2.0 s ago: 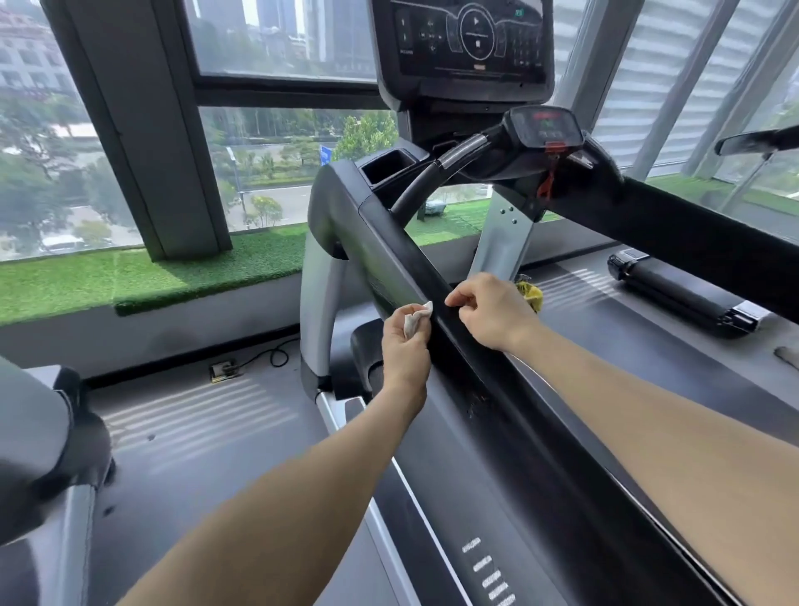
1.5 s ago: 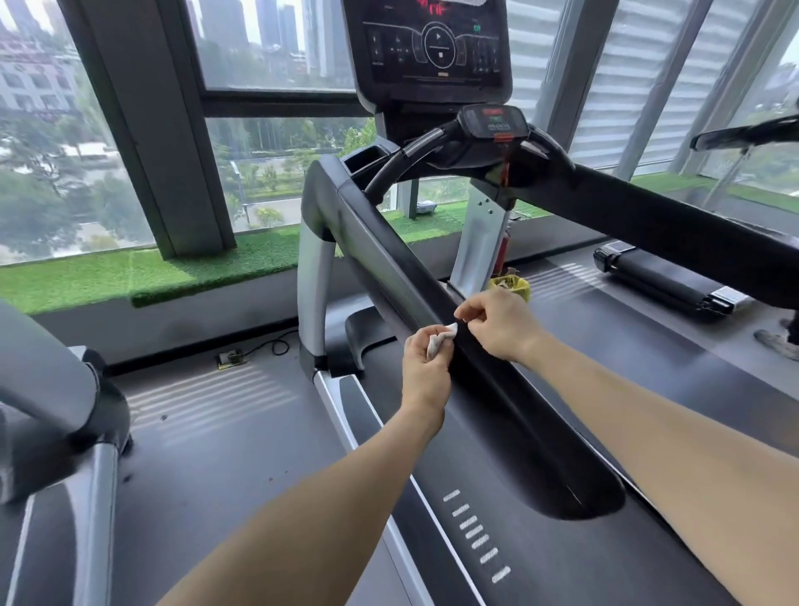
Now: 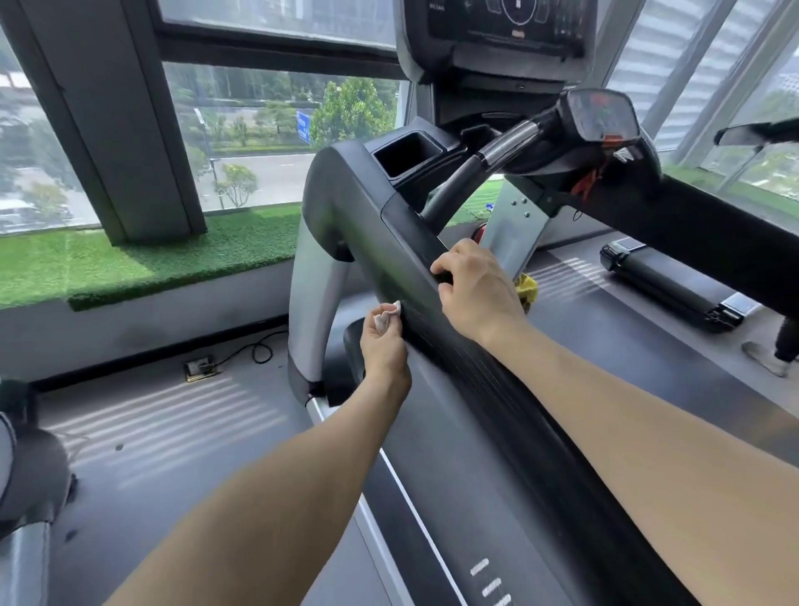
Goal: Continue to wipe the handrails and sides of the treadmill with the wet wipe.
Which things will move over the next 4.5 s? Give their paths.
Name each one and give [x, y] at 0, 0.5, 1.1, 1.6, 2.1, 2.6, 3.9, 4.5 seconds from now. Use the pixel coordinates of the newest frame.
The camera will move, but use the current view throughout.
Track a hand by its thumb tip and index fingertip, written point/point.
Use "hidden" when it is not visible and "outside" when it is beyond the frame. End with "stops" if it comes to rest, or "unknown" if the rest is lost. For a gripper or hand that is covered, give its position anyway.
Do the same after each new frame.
white wet wipe: [386, 317] [466, 430] outside outside [514, 431] [373, 264] [620, 605] outside
left hand: [400, 308]/[398, 312] [481, 420]/[485, 425] outside outside [491, 405]/[498, 414] [370, 303]/[373, 293] [581, 570]/[557, 513] outside
right hand: [446, 274]/[436, 266] [541, 377]/[518, 357] outside/[716, 594] outside [544, 420]/[546, 446] [379, 248]/[373, 252] [625, 605]/[591, 578] outside

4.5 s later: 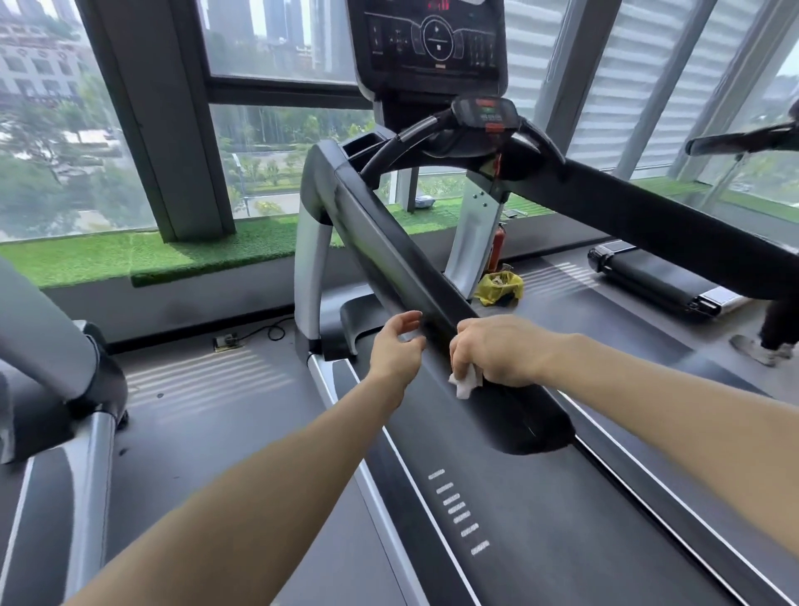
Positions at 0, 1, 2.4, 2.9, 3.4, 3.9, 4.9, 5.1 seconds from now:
white wet wipe: [466, 381] [325, 209] [445, 381] [513, 461] [416, 333] [328, 234] hidden hidden
left hand: [419, 340]/[422, 314] [334, 243]/[335, 229] [416, 357]/[416, 331] [448, 381]/[451, 352] [401, 313]/[409, 315] [332, 249]/[331, 246] [354, 264]/[354, 251] [355, 273]/[356, 255]
right hand: [471, 368]/[444, 374] [322, 197]/[326, 203] [441, 379]/[429, 370] [518, 457]/[497, 456] [424, 312]/[420, 305] [327, 233]/[334, 236] [328, 228]/[329, 236] [340, 255]/[339, 262]

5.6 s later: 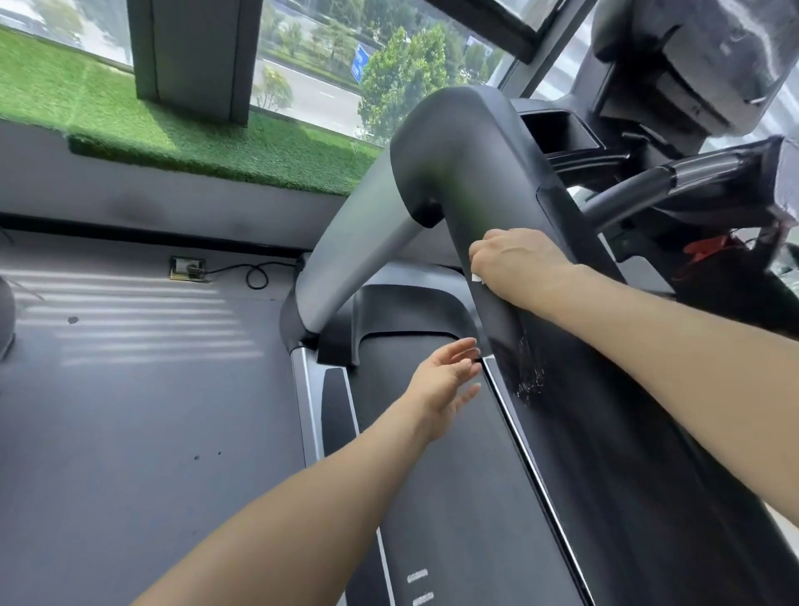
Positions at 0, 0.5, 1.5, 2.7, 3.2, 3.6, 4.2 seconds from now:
white wet wipe: [476, 274] [477, 286] [479, 315] [622, 507] [536, 365] [531, 316] outside
left hand: [473, 369]/[478, 346] [509, 431]/[515, 390] [485, 306]/[477, 312] [593, 502]/[657, 531] [527, 365]/[548, 380] [524, 322]/[531, 315] outside
right hand: [495, 257]/[476, 263] [532, 414]/[513, 417] [576, 326]/[562, 319] [788, 547]/[742, 481] [728, 445]/[677, 403] [689, 369]/[647, 347] outside

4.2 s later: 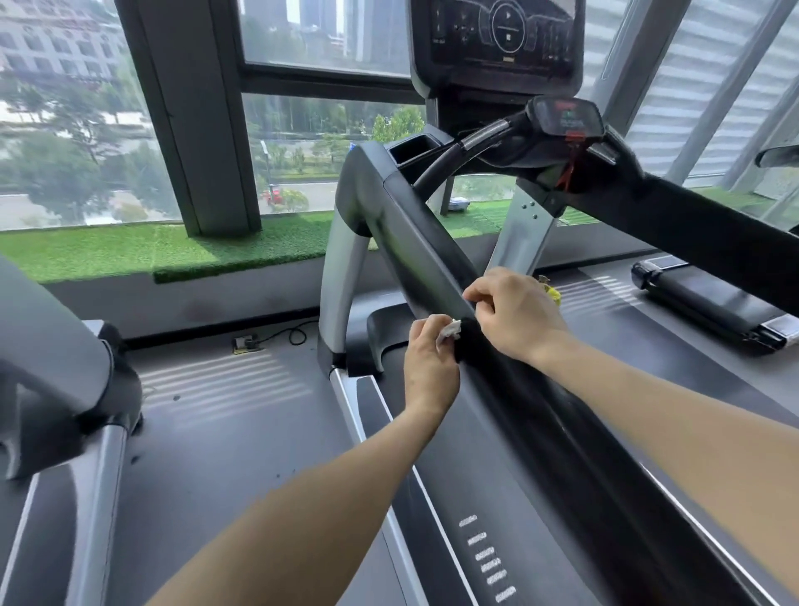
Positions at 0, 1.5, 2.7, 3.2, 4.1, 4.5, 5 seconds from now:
white wet wipe: [448, 331] [434, 351] [505, 398] [626, 549] [585, 529] [546, 435] outside
left hand: [445, 339]/[458, 326] [432, 362]/[443, 348] [500, 404]/[515, 402] [608, 553]/[643, 556] [585, 528]/[599, 520] [528, 518]/[539, 495] [583, 603]/[583, 564]
right hand: [482, 294]/[465, 293] [483, 317]/[464, 309] [658, 504]/[617, 486] [719, 537]/[673, 512] [597, 546]/[570, 494] [552, 411]/[533, 416] outside

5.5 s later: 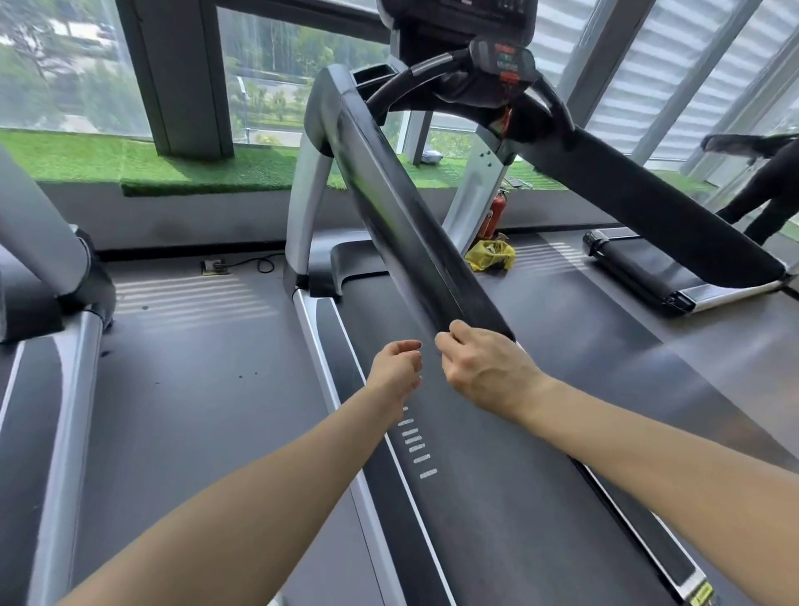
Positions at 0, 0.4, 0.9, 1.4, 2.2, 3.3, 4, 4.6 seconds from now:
white wet wipe: [438, 340] [422, 324] [408, 269] [399, 250] [453, 392] [463, 331] [459, 373] [457, 289]
left hand: [418, 360]/[423, 346] [409, 313]/[424, 323] [404, 262]/[403, 263] [382, 282]/[385, 279] [422, 333]/[427, 329] [428, 331]/[431, 323] [438, 347]/[443, 338] [428, 307]/[435, 299]
right hand: [466, 352]/[472, 372] [419, 310]/[421, 299] [400, 260]/[406, 260] [408, 239]/[400, 252] [460, 373]/[440, 385] [468, 356]/[470, 382] [476, 375]/[468, 387] [482, 281]/[469, 271]

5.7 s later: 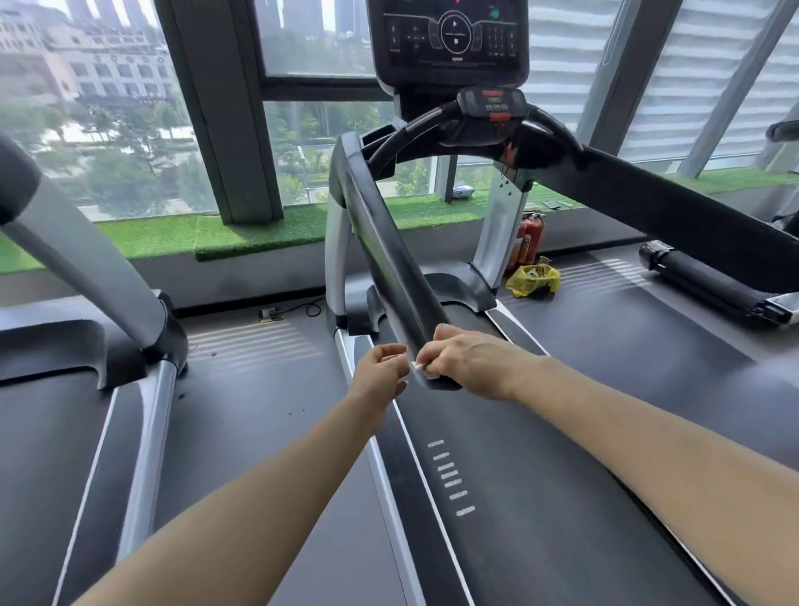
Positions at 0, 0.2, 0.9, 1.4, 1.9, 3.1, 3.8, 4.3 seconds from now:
white wet wipe: [421, 369] [440, 407] [426, 394] [427, 391] [535, 384] outside outside outside
left hand: [404, 365]/[408, 351] [405, 384]/[410, 370] [411, 392]/[415, 378] [410, 408]/[413, 398] [501, 438]/[512, 431] outside outside outside
right hand: [432, 372]/[429, 377] [445, 398]/[428, 405] [454, 404]/[447, 406] [453, 404]/[443, 404] [570, 406]/[559, 417] outside outside outside

